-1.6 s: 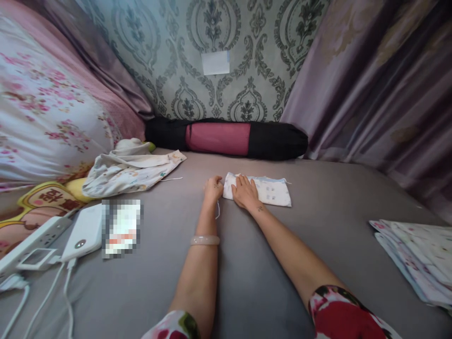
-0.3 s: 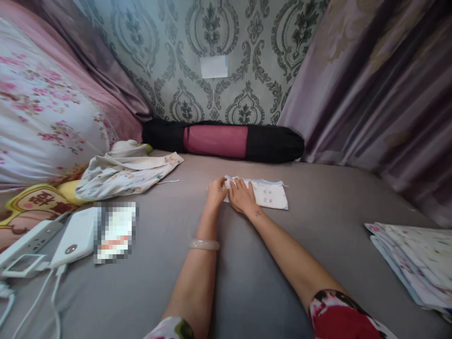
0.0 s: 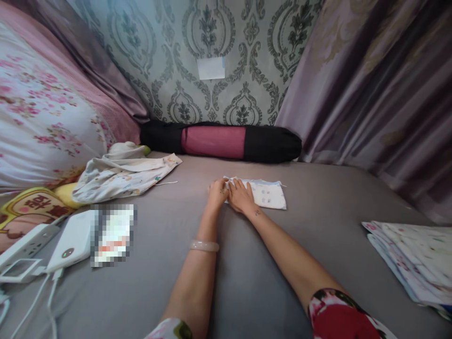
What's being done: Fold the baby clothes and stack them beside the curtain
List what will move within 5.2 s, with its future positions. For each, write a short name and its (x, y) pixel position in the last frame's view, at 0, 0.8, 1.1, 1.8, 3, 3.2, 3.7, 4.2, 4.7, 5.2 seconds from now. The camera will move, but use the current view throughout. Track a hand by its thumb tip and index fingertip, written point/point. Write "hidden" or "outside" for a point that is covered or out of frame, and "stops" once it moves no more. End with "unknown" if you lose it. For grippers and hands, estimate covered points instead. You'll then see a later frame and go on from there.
white baby garment with ties: (254, 193) (252, 193) (251, 192) (252, 192) (249, 193) (249, 192) (256, 180) (261, 211) (258, 220) (256, 216)
left hand: (224, 185)/(229, 181) (239, 191)/(243, 190) (239, 192)/(243, 189) (239, 191)/(242, 189) (228, 183)/(230, 179) (228, 184)/(229, 181) (231, 176)/(234, 169) (222, 212)/(234, 209) (218, 227)/(233, 224) (251, 214)/(250, 203)
right hand: (228, 189)/(229, 182) (244, 189)/(243, 182) (252, 188)/(253, 181) (262, 188)/(264, 181) (270, 188)/(267, 183) (273, 188)/(269, 185) (289, 182)/(284, 177) (298, 224)/(287, 220) (298, 240)/(283, 236) (255, 216)/(251, 202)

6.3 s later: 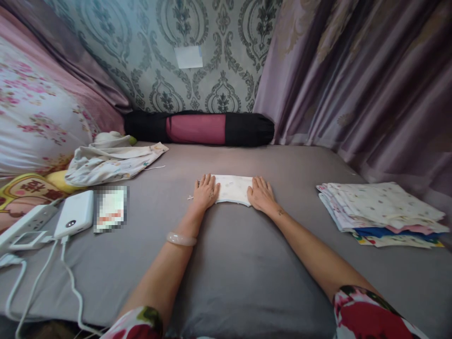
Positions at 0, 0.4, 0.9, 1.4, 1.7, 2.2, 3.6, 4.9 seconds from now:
left hand: (218, 185)/(215, 177) (220, 186)/(218, 180) (220, 186)/(220, 181) (218, 185)/(219, 180) (214, 185)/(217, 179) (204, 184)/(209, 176) (192, 183)/(197, 175) (205, 185)/(211, 178)
right hand: (250, 187)/(253, 179) (246, 186)/(248, 178) (241, 184)/(242, 176) (236, 184)/(238, 176) (227, 185)/(229, 176) (220, 184)/(222, 175) (204, 182)/(207, 174) (215, 183)/(217, 175)

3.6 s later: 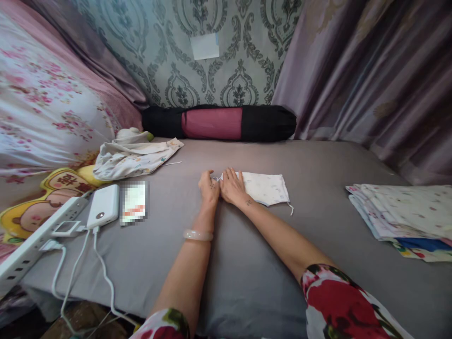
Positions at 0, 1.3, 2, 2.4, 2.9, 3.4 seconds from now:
left hand: (209, 180)/(214, 172) (222, 183)/(228, 176) (234, 183)/(238, 181) (241, 187)/(239, 180) stops
right hand: (222, 180)/(224, 171) (232, 181)/(234, 173) (240, 181)/(241, 174) (248, 182)/(252, 174) (257, 183)/(261, 175) (259, 184)/(262, 176)

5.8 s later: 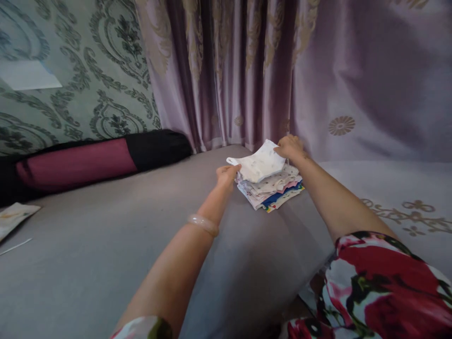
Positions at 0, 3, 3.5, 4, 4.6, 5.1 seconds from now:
white baby garment with ties: (260, 164) hidden hidden (271, 169) stops
lion-print baby shirt: (11, 218) (11, 218) outside (7, 241) (112, 218) (118, 211)
left hand: (243, 164)/(239, 169) outside outside (45, 221)/(38, 224) (110, 207)/(107, 208) (112, 210)/(104, 202)
right hand: (275, 148)/(279, 145) (207, 217)/(210, 203) (208, 217)/(212, 207) (201, 214)/(202, 210) (133, 202)/(119, 192) (136, 187)/(134, 185)

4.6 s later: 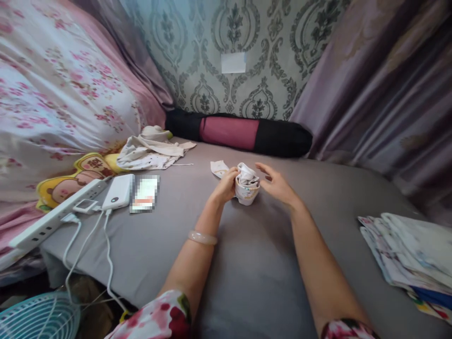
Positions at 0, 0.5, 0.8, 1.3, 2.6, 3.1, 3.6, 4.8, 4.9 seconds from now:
lion-print baby shirt: (245, 184) (248, 180) (278, 176) (276, 186) (259, 180) (279, 172) (265, 160) (249, 226) (249, 225)
left hand: (245, 174)/(242, 174) (252, 179)/(246, 169) (254, 186)/(251, 172) (244, 171)/(241, 172) (227, 138)/(226, 141) (239, 114)/(236, 113) (245, 115)/(242, 119) (222, 130)/(221, 133) (224, 150)/(224, 153)
right hand: (259, 180)/(252, 166) (268, 169)/(265, 166) (307, 157)/(304, 155) (293, 166)/(294, 159) (317, 160)/(311, 162) (339, 127)/(331, 132) (326, 124)/(320, 127) (340, 138)/(329, 140) unknown

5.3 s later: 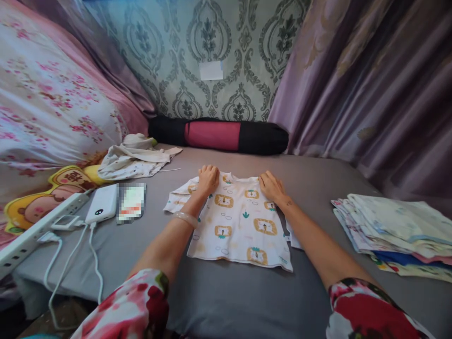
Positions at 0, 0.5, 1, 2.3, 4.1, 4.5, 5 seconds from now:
lion-print baby shirt: (239, 218) (239, 224) (238, 208) (236, 198) (238, 197) (238, 195) (237, 194)
left hand: (217, 173)/(218, 175) (227, 180)/(226, 180) (226, 169)/(225, 170) (260, 180)/(260, 173) (264, 184)/(261, 176) (280, 237)/(273, 226) (270, 226)/(270, 229)
right hand: (260, 178)/(259, 181) (251, 184)/(249, 183) (250, 173)/(248, 173) (264, 171)/(266, 171) unknown

